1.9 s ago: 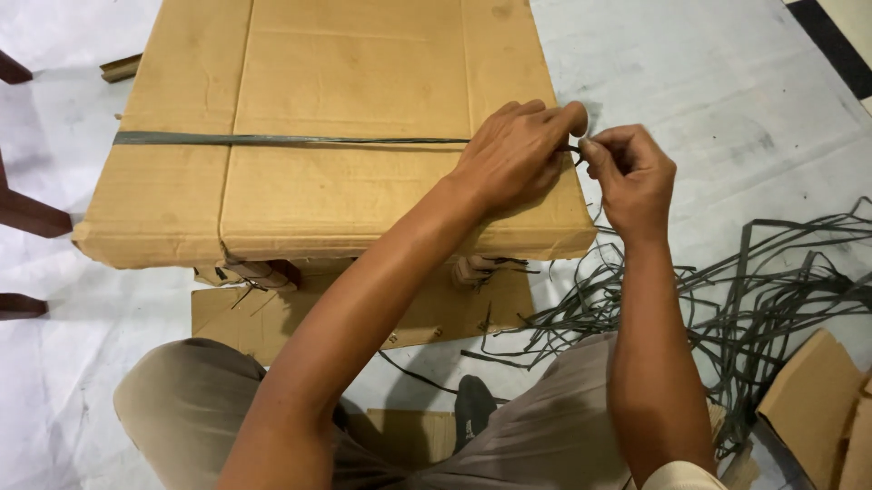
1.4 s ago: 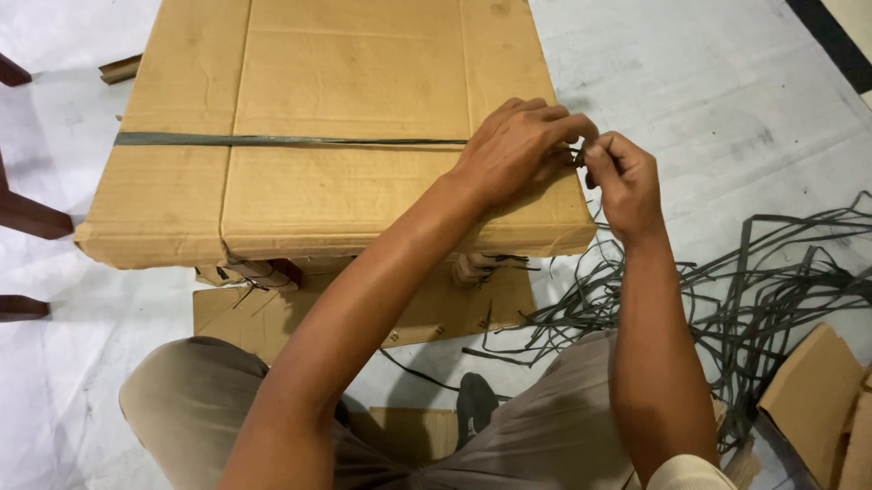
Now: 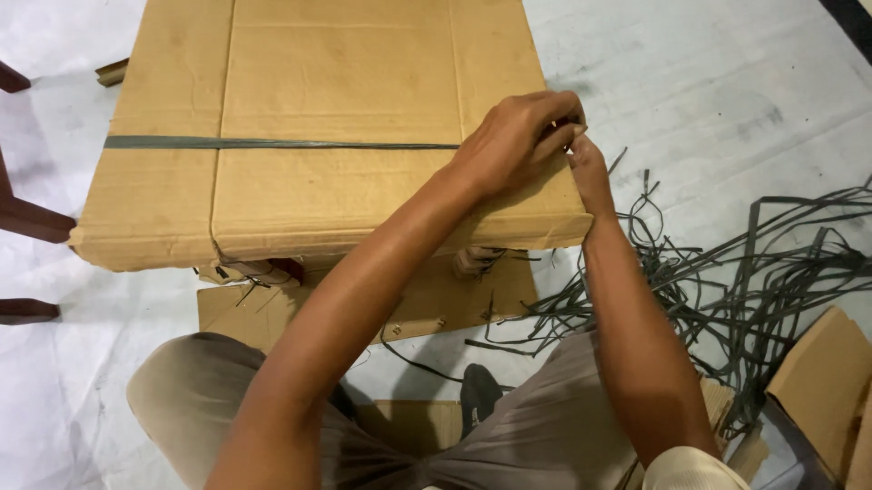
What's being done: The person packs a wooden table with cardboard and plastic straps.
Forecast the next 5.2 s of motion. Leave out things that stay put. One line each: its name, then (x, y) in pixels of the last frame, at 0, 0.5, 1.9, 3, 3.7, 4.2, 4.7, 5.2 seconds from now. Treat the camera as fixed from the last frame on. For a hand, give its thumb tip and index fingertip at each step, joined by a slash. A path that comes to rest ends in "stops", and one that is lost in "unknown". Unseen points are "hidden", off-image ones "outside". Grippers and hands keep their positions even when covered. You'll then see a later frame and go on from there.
left hand: (576, 134)/(572, 126) (567, 147)/(562, 148) (567, 145)/(561, 144) (558, 146)/(548, 148) (557, 139)/(554, 142) (563, 154)/(560, 152) (560, 146)/(551, 145) (556, 139)/(551, 134)
right hand: (544, 150)/(544, 135) (574, 138)/(579, 132) (577, 159)/(580, 154) (578, 144)/(573, 142) (585, 157)/(574, 153) (588, 149)/(580, 157) (584, 156)/(579, 153) (570, 167)/(563, 163)

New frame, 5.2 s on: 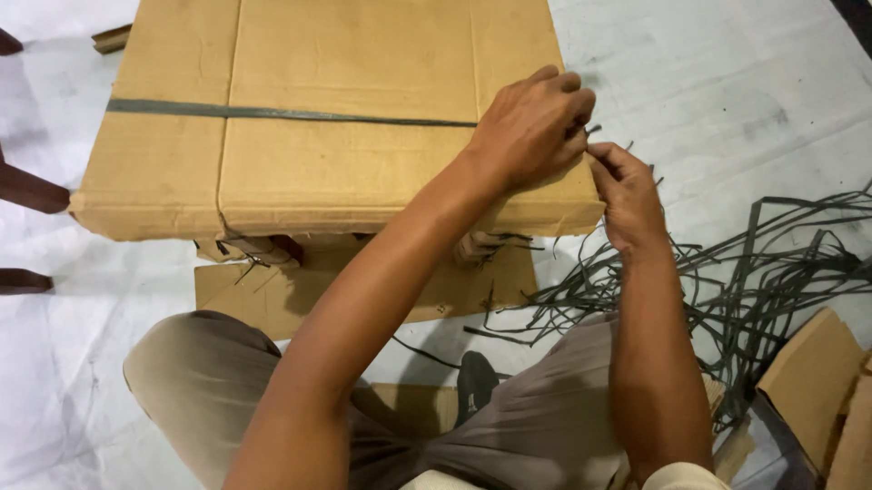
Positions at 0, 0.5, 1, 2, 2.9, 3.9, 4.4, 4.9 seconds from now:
cardboard-wrapped wooden table: (343, 102) (343, 102) (390, 92) (389, 124) (377, 130) stops
dark green plastic strap: (345, 117) (388, 101) stops
small metal cutter blade: hidden hidden hidden hidden (426, 342) (443, 328) stops
left hand: (575, 129)/(570, 124) (554, 200)/(558, 177) (266, 193)/(206, 203) (286, 203)/(264, 192) (409, 304)/(404, 292) (449, 330)/(449, 321) stops
right hand: (585, 159)/(578, 155) (530, 190)/(529, 176) (553, 186)/(536, 187) (548, 212)/(528, 224) (436, 349)/(438, 342) (544, 316)/(552, 315) (533, 307)/(547, 308) (545, 311)/(549, 307)

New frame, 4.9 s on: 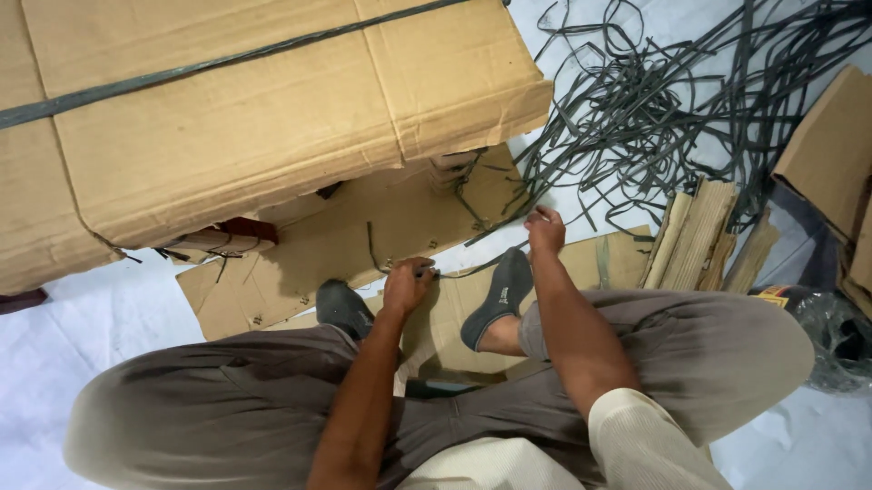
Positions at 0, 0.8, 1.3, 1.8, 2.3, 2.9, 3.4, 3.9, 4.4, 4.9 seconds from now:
dark green plastic strap: (504, 222) (509, 222) (511, 229) (508, 223) (471, 236) (253, 199) (187, 227) (233, 248) (283, 271) (109, 289)
small metal cutter blade: (424, 272) (424, 272) (421, 272) (418, 268) hidden hidden hidden hidden outside hidden
left hand: (433, 271)/(430, 263) (430, 272)/(429, 264) (429, 271)/(428, 263) (427, 269)/(426, 260) (417, 227)/(422, 212) (231, 169)/(265, 160) (122, 273)/(126, 256) (39, 228)/(36, 218) outside outside
right hand: (532, 213)/(537, 206) (529, 211)/(537, 213) (528, 207)/(531, 208) (530, 199)/(534, 205) (418, 223)/(429, 226) (278, 205)/(291, 173) (191, 218)/(204, 219) (218, 200)/(216, 172) (213, 217)/(200, 198) (309, 213)/(327, 201)

